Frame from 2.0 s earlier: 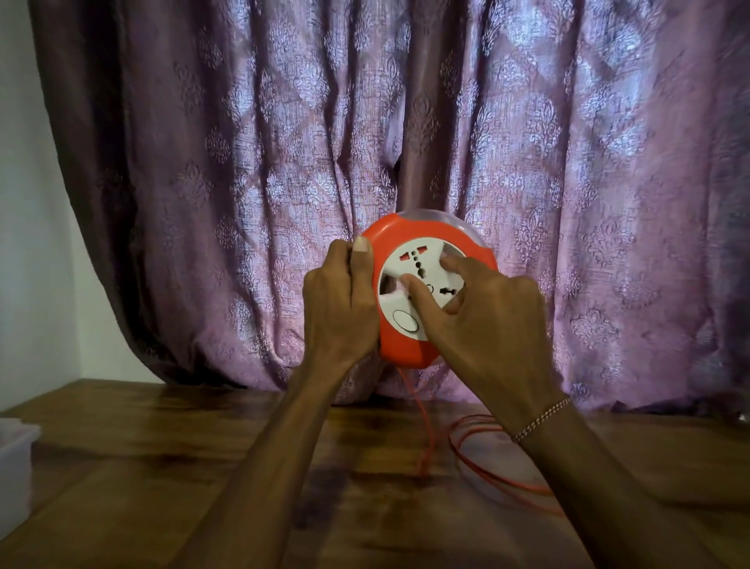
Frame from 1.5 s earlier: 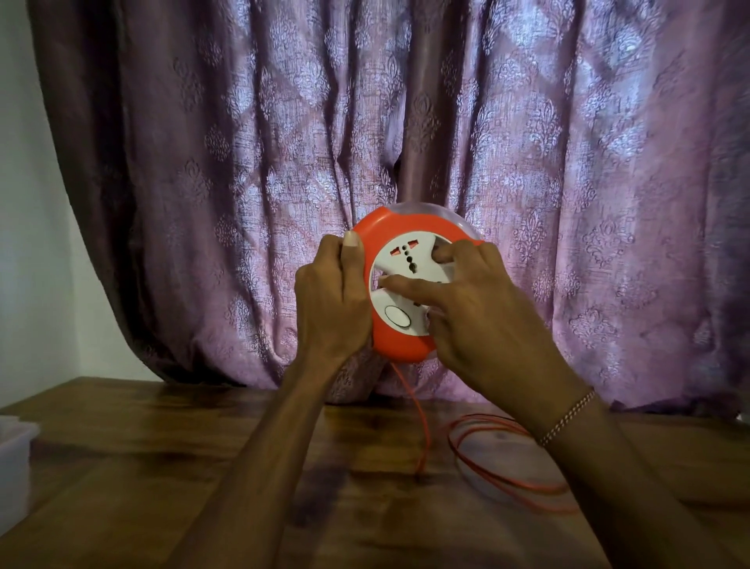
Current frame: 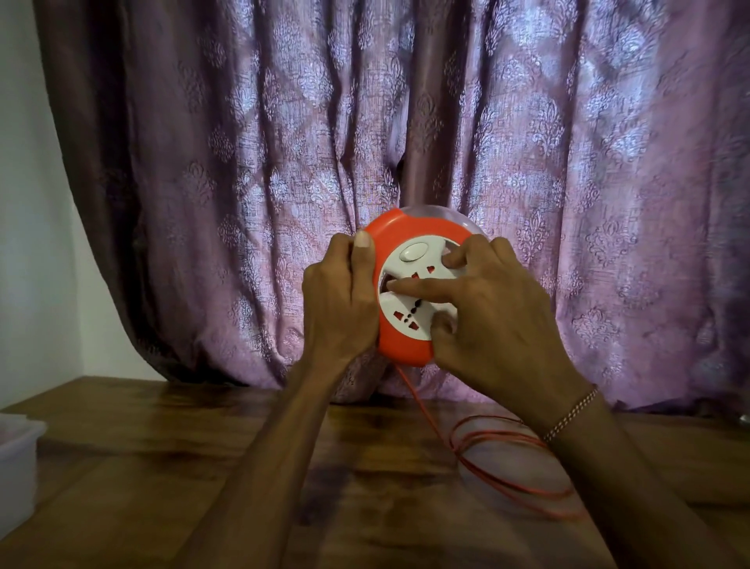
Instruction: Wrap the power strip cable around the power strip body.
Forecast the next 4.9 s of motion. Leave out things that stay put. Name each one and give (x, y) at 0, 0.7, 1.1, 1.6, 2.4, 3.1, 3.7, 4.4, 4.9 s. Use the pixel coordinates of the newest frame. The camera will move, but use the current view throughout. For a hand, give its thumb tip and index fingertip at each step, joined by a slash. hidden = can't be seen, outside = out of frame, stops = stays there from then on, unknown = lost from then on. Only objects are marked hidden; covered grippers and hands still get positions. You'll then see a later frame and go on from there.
right hand: (442, 310)/(398, 275) (408, 288)/(434, 248) (436, 319)/(396, 298) (397, 293)/(435, 244) (412, 316)/(404, 254) (430, 294)/(419, 280) (434, 314)/(400, 274) (434, 275)/(432, 254) (424, 307)/(403, 255)

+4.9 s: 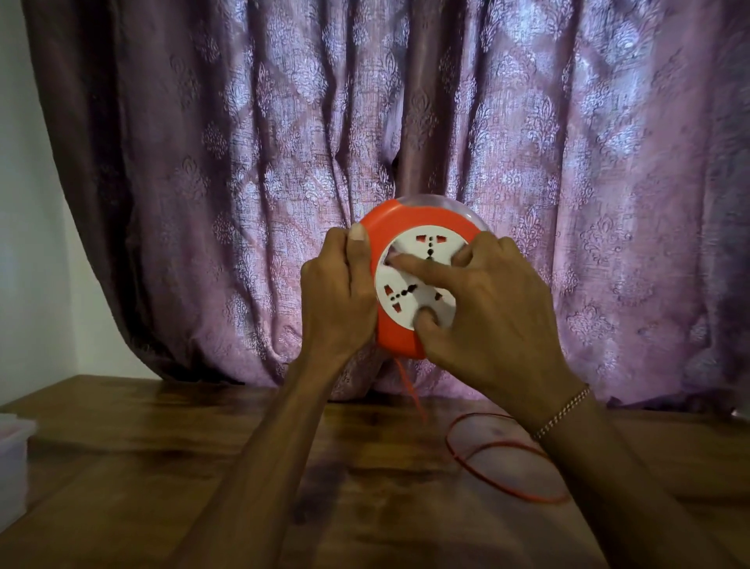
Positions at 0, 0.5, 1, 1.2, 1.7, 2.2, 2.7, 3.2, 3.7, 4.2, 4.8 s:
right hand: (418, 304)/(396, 252) (414, 264)/(433, 247) (442, 300)/(392, 273) (408, 305)/(410, 246) (412, 280)/(435, 251) (433, 311)/(392, 276) (398, 275)/(446, 245) (438, 302)/(389, 274) (390, 293)/(423, 239) (411, 295)/(408, 260) (394, 294)/(422, 240)

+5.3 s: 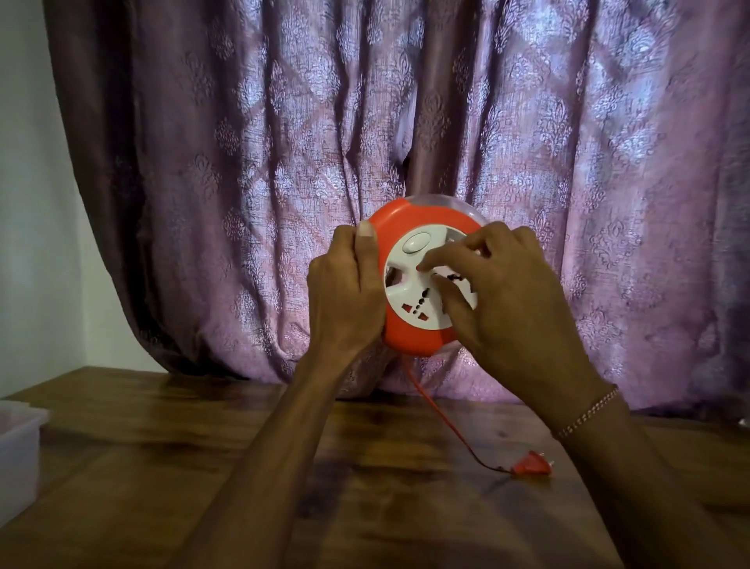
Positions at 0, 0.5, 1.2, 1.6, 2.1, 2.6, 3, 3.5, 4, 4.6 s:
orange and white round power strip reel: (432, 276) (441, 281) (437, 282) (433, 276) (438, 284) (428, 283) (430, 286) (439, 291) (434, 288) (437, 295)
left hand: (365, 222)/(372, 259) (375, 223)/(375, 261) (368, 228)/(373, 264) (364, 225)/(369, 261) (372, 226)/(373, 264) (366, 229)/(367, 262) (368, 230)/(370, 265) (378, 232)/(379, 269) (373, 232)/(375, 268) (385, 231)/(382, 266)
right hand: (441, 276)/(428, 258) (425, 310)/(410, 248) (422, 273)/(454, 251) (446, 310)/(398, 265) (403, 291)/(440, 241) (430, 284)/(434, 260) (445, 311)/(398, 276) (401, 295)/(440, 241) (420, 286)/(435, 266) (414, 341)/(403, 297)

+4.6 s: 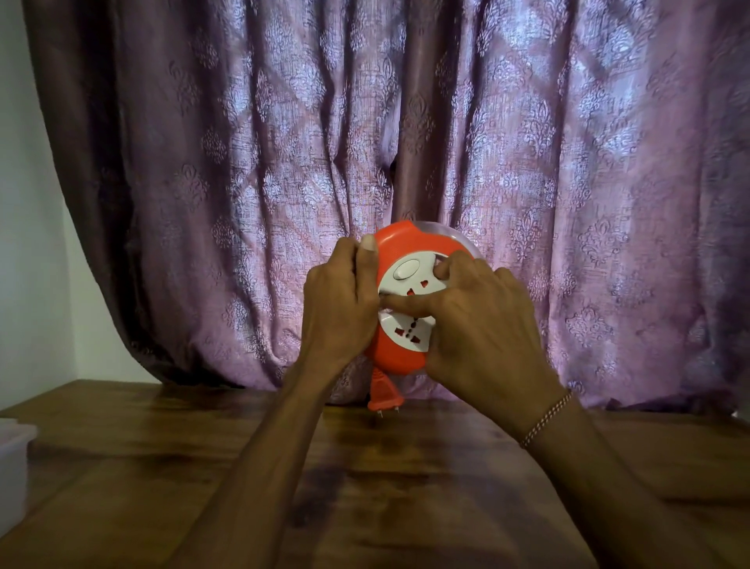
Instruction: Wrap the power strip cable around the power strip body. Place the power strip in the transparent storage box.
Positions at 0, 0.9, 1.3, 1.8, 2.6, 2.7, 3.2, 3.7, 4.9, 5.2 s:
orange and white round power strip reel: (423, 299) (397, 274) (404, 283) (218, 300) (20, 403) (55, 393) (267, 350) (447, 356) (408, 480) (406, 482)
transparent storage box with red latches: (12, 476) (12, 476) (12, 476) (12, 476) outside outside (261, 502) (424, 512) (432, 503) (429, 508)
left hand: (369, 236)/(368, 271) (327, 220)/(340, 269) (317, 231)/(335, 282) (58, 296)/(77, 338) outside outside (246, 511)/(222, 517) (424, 527)/(378, 528) (430, 530)/(367, 436) (397, 534)/(364, 442)
right hand: (401, 346)/(390, 301) (448, 260)/(490, 245) (408, 270)/(419, 259) (219, 272)/(250, 270) outside/(63, 364) (29, 368)/(91, 359) (272, 323)/(281, 321) (451, 323)/(441, 315) (408, 460)/(424, 453) (406, 444)/(439, 407)

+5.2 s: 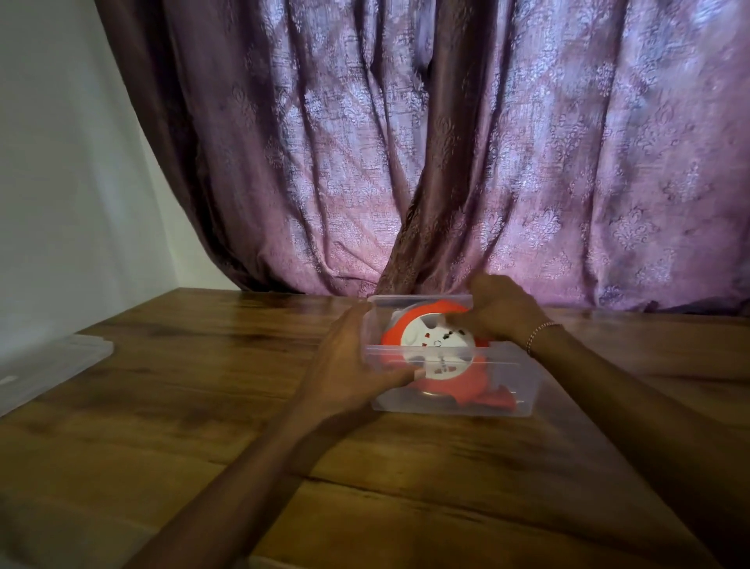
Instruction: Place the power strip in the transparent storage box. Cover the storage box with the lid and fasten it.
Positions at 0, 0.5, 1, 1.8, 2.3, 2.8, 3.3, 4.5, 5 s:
transparent plastic lid: (45, 368) (45, 368) outside (54, 299) (241, 266) (435, 290) (449, 316) (451, 322) (453, 323)
left hand: (423, 370)/(399, 309) (165, 362)/(113, 318) outside outside/(7, 315) (171, 238)/(194, 259) (364, 288)/(372, 277) (381, 305)/(379, 309) (377, 306)/(369, 311) (380, 306)/(365, 309)
right hand: (436, 320)/(467, 296) (155, 303)/(182, 277) (36, 356)/(65, 329) (159, 260)/(178, 260) (382, 204)/(346, 239) (503, 269)/(496, 273) (518, 298)/(510, 314) (503, 298)/(543, 316) (512, 310)/(515, 318)

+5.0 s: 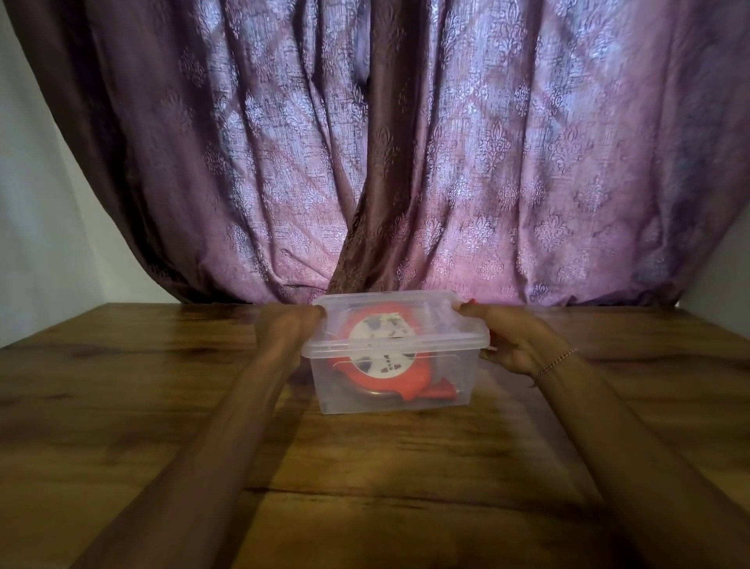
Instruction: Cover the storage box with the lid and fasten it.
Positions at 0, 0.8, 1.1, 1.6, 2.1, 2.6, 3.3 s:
orange and white round power strip reel: (382, 348) (382, 348) (383, 346) (355, 348) (124, 372) outside outside
transparent storage box with red latches: (394, 367) (393, 366) (395, 365) (365, 362) (138, 389) outside outside
transparent plastic lid: (393, 321) (390, 320) (392, 319) (361, 318) (120, 341) outside outside
left hand: (327, 310)/(312, 314) (328, 331)/(324, 312) (324, 329)/(320, 299) (294, 331)/(302, 307) (7, 366)/(18, 363) outside outside
right hand: (450, 309)/(454, 316) (451, 318)/(444, 315) (454, 317)/(448, 305) (425, 298)/(433, 307) (212, 317)/(199, 314) (0, 318)/(13, 317) outside

